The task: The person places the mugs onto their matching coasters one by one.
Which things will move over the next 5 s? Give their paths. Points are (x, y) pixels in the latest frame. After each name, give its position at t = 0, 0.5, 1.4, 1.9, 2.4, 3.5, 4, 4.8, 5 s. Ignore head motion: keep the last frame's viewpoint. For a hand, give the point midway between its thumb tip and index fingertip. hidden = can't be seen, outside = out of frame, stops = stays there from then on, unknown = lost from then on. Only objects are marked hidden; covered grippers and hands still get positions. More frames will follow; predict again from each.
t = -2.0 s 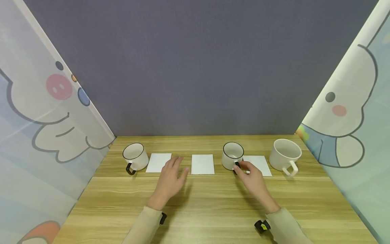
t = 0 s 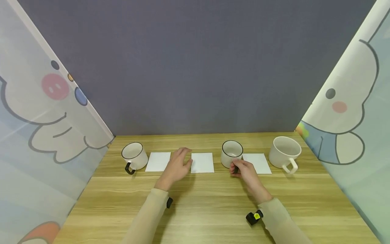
small white mug with black rim and handle: (232, 154) (232, 154) (232, 154) (232, 154) (232, 153) (227, 150) (221, 148) (212, 147) (209, 147)
left hand: (191, 158) (193, 160) (192, 168) stops
right hand: (233, 166) (233, 166) (233, 166) (233, 166) (232, 167) (227, 163) (221, 161) (208, 158) (206, 158)

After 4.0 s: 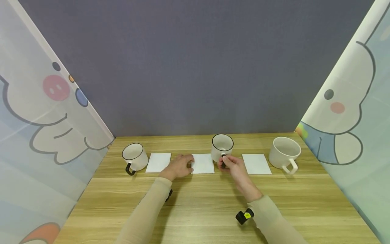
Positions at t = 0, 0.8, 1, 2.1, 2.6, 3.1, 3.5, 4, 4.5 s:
small white mug with black rim and handle: (222, 148) (212, 148) (210, 147) (203, 152) stops
right hand: (221, 162) (209, 159) (206, 159) (199, 164) (198, 166) (200, 166) (208, 166) (220, 163) (236, 157)

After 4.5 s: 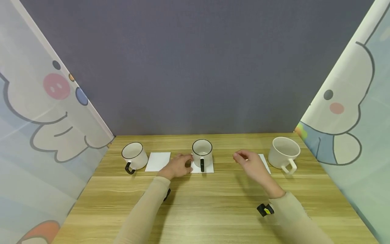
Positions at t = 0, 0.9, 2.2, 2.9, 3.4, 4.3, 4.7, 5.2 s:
right hand: (235, 157) (272, 138) (301, 156) (295, 166) stops

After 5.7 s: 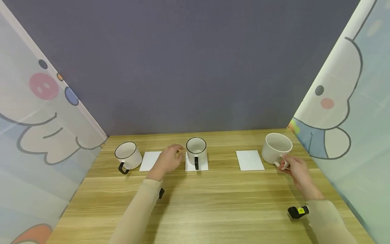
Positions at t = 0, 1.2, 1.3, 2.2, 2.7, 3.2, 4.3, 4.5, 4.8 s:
left hand: (182, 153) (213, 140) (217, 141) (240, 149) (242, 154) (242, 163) (243, 168) stops

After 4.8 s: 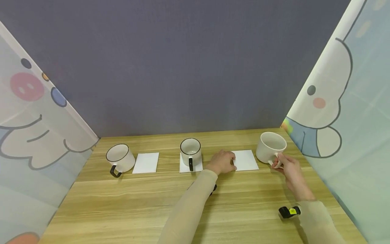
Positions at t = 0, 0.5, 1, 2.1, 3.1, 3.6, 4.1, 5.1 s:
large all-white mug: (271, 148) (269, 146) (264, 145) (251, 147) (247, 149) stops
left hand: (238, 168) (238, 168) (238, 168) (237, 168) (237, 167) (236, 164) (234, 158) (193, 147)
right hand: (281, 159) (278, 158) (272, 158) (259, 159) (254, 161) stops

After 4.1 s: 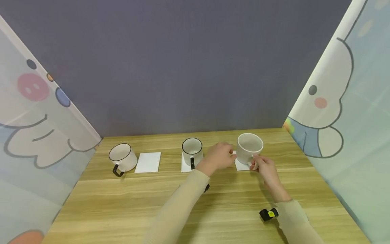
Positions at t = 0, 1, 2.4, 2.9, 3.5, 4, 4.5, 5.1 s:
left hand: (235, 157) (195, 146) (128, 153) (112, 161) (111, 167) (114, 167) stops
right hand: (255, 160) (255, 160) (255, 160) (255, 160) (256, 160) (255, 160) (262, 162) (239, 160)

